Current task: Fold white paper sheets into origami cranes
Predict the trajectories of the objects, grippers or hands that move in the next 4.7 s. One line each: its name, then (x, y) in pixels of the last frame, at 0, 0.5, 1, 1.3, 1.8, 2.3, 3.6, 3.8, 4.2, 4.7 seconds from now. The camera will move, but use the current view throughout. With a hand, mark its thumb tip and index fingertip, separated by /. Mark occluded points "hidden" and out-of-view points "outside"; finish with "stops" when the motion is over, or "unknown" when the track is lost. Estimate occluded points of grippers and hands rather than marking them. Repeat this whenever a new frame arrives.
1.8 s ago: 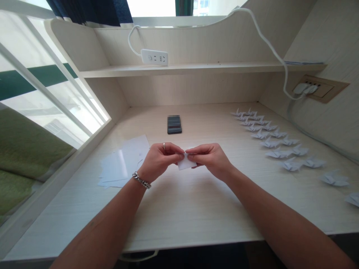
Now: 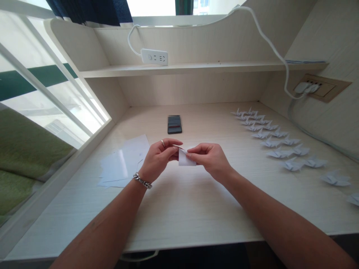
left hand: (182, 148)/(183, 145) (187, 154)/(183, 148) (187, 153)/(182, 144) (183, 149)/(180, 143) (187, 153)/(182, 147) (187, 154)/(182, 149) (188, 154)/(181, 147) (186, 150)/(183, 143) (189, 154)/(187, 159) (188, 153)/(186, 159)

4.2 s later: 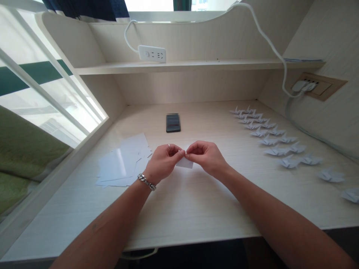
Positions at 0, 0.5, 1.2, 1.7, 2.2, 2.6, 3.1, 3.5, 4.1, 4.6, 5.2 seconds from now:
folded white origami paper: (185, 161) (185, 161) (182, 159) (183, 157) (181, 156) (179, 157) (172, 151) (188, 156) (195, 156) (191, 162) (193, 151)
left hand: (188, 152)/(185, 157) (187, 151)/(185, 157) (183, 148)/(180, 153) (183, 148)/(180, 153) (185, 148)/(181, 152) (182, 147)/(178, 150) (176, 142)/(171, 145) (188, 152)/(187, 156) (181, 157)/(183, 160) (186, 159)/(187, 163) (187, 154)/(186, 151)
right hand: (184, 156)/(188, 154) (184, 157)/(188, 153) (185, 155)/(188, 151) (186, 153)/(184, 151) (187, 155)/(186, 158) (189, 153)/(187, 155) (191, 154)/(191, 158) (189, 149)/(189, 153) (197, 146)/(198, 149) (190, 155)/(190, 159) (195, 144)/(196, 146)

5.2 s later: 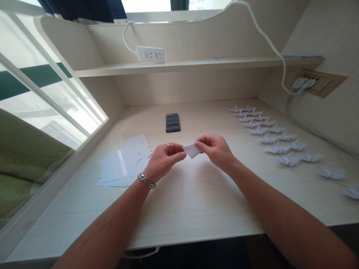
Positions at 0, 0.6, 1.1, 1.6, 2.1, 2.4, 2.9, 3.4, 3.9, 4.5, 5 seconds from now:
folded white origami paper: (192, 151) (185, 157) (184, 158) (185, 160) (184, 159) (184, 156) (184, 152) (184, 152) (183, 156) stops
left hand: (187, 154)/(185, 151) (186, 148)/(184, 151) (183, 146)/(181, 148) (184, 151)/(181, 149) (186, 148)/(182, 152) (181, 142)/(181, 146) (188, 155)/(185, 152) (189, 154)/(186, 154) (185, 156)/(184, 152) (188, 154)/(186, 152) (187, 153)/(187, 154)
right hand: (194, 144)/(195, 146) (188, 152)/(187, 156) (187, 153)/(188, 157) (187, 155)/(188, 158) (187, 154)/(188, 159) (187, 152)/(188, 156) (188, 150)/(188, 148) (187, 152)/(191, 153) (188, 154)/(189, 152) stops

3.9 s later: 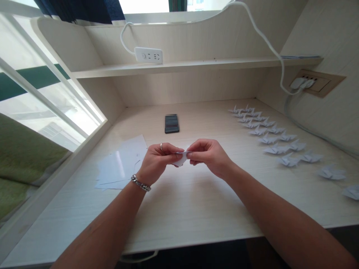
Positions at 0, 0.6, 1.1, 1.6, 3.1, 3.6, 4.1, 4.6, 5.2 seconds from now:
left hand: (184, 157)/(182, 153) (187, 155)/(184, 153) (185, 155)/(185, 155) (183, 154)/(184, 156) (187, 156)/(186, 159) (185, 157)/(184, 158) (176, 148)/(177, 145) (182, 152)/(180, 149) (180, 152)/(182, 150)

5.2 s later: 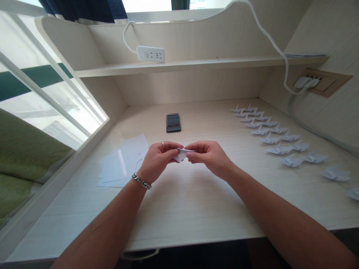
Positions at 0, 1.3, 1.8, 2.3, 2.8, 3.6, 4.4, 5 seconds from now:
left hand: (182, 151)/(183, 149) (187, 152)/(183, 149) (178, 147)/(182, 145) (185, 152)/(185, 153) (187, 155)/(186, 155) (182, 147)/(183, 144) (189, 157)/(185, 144) (188, 154)/(185, 146)

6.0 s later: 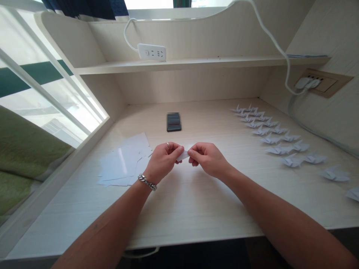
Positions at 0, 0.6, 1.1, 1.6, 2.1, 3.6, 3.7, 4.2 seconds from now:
folded white origami paper: (183, 155) (184, 154) (182, 156) (182, 157) (186, 159) (179, 153) (182, 153) (185, 164)
left hand: (187, 148)/(184, 154) (186, 147)/(183, 153) (188, 149)/(183, 156) (184, 145)/(184, 156) (189, 153)/(186, 158) (182, 148)/(178, 152) (182, 147)/(179, 151) (188, 157)/(188, 161)
right hand: (187, 152)/(190, 159) (188, 150)/(190, 158) (187, 152)/(190, 158) (188, 152)/(191, 158) (189, 154)/(190, 159) (198, 152)/(198, 155) (196, 149)/(195, 151) (190, 154)/(191, 159)

